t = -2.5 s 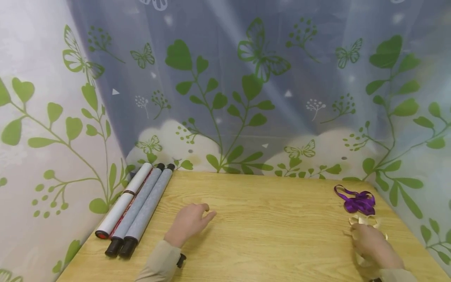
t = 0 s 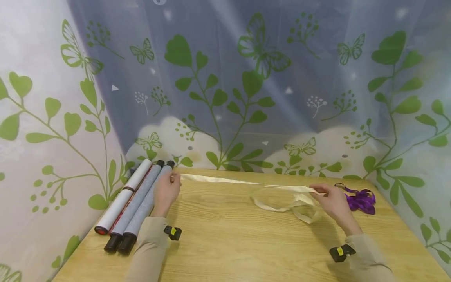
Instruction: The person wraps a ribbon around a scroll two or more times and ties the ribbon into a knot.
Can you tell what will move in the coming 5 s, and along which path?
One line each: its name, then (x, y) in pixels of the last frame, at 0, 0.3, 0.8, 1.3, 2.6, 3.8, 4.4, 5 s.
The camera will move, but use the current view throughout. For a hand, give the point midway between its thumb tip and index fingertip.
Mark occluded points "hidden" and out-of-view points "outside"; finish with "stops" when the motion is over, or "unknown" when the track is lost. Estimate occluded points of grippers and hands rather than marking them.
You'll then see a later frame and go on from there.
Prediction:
cream satin ribbon: (282, 190) (270, 215) (266, 212) (262, 200) (269, 183) (265, 186) (261, 209) (258, 208)
left hand: (183, 173) (157, 171) (212, 191) (231, 208) (249, 182) (178, 172) (190, 194) (201, 207)
right hand: (305, 186) (324, 186) (286, 211) (290, 186) (286, 181) (345, 186) (314, 207) (308, 214)

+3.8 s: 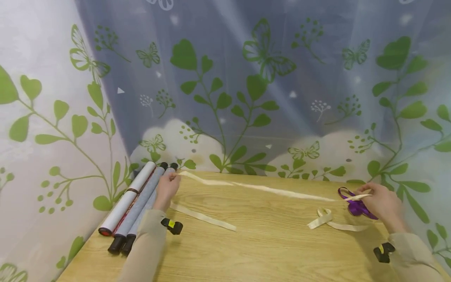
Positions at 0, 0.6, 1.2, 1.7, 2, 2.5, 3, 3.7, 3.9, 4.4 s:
cream satin ribbon: (268, 190) (264, 212) (262, 211) (262, 215) stops
left hand: (182, 174) (193, 196) (204, 210) (196, 206) (192, 203) (204, 199) (211, 206) (192, 203) (192, 202) (190, 200)
right hand: (349, 190) (318, 210) (312, 218) (322, 218) (325, 215) (325, 202) (320, 217) (335, 218) (336, 218) (327, 213)

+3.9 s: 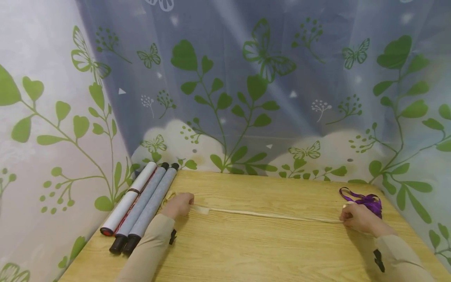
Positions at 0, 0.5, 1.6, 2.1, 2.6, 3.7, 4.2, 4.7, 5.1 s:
gray-blue double-roll scroll with black ends: (147, 206) (147, 206) (147, 206) (147, 206) (156, 198) (154, 199) (155, 197) (166, 199) (181, 202)
left hand: (192, 202) (191, 200) (174, 204) unknown
right hand: (338, 218) (328, 213) (301, 207) (297, 208) (292, 208) (287, 210) (287, 210) (286, 209) (285, 207)

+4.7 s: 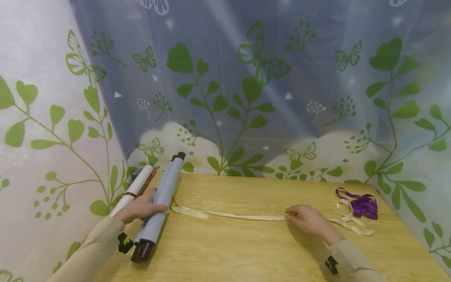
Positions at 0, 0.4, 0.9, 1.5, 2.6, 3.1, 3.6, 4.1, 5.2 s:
cream satin ribbon: (262, 218) (262, 218) (262, 218) (262, 218) (262, 218) (262, 218) (262, 218) (262, 218) (213, 212)
gray-blue double-roll scroll with black ends: (161, 202) (176, 204) (197, 207) (219, 208) (254, 213) (259, 214) (262, 216) stops
left hand: (166, 194) (182, 197) (200, 199) (220, 201) (258, 207) (257, 206) (260, 208) (257, 207) (244, 209)
right hand: (283, 211) (282, 208) (273, 204) (259, 204) (256, 198) (261, 200) (263, 207) (264, 206) (274, 209)

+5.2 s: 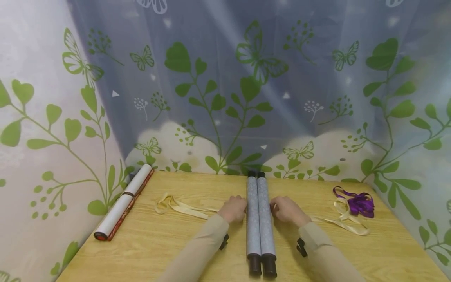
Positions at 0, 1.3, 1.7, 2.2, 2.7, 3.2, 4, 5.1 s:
cream satin ribbon: (211, 211) (243, 207) (209, 208) (213, 202) (254, 189) (253, 187) (260, 191) (262, 191)
left hand: (243, 208) (242, 192) (252, 183) (255, 174) (255, 175) (252, 174) (256, 187) (260, 188)
right hand: (272, 208) (270, 198) (263, 184) (255, 180) (253, 182) (254, 178) (258, 174) (259, 172)

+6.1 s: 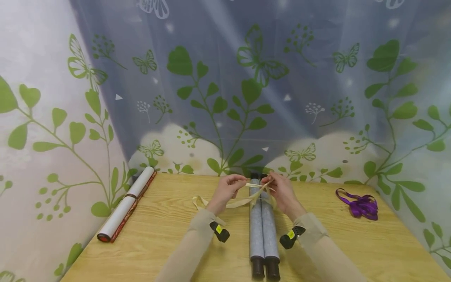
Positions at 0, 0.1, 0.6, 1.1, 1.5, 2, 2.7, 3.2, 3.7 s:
cream satin ribbon: (256, 194) (258, 192) (257, 197) (256, 197) (257, 200) (257, 204) stops
left hand: (246, 178) (244, 180) (230, 186) (214, 185) (206, 186) (198, 186) (196, 193) (195, 195) (207, 198)
right hand: (267, 173) (271, 172) (294, 169) (313, 168) (335, 171) (362, 177) (356, 188) (334, 198) (326, 193)

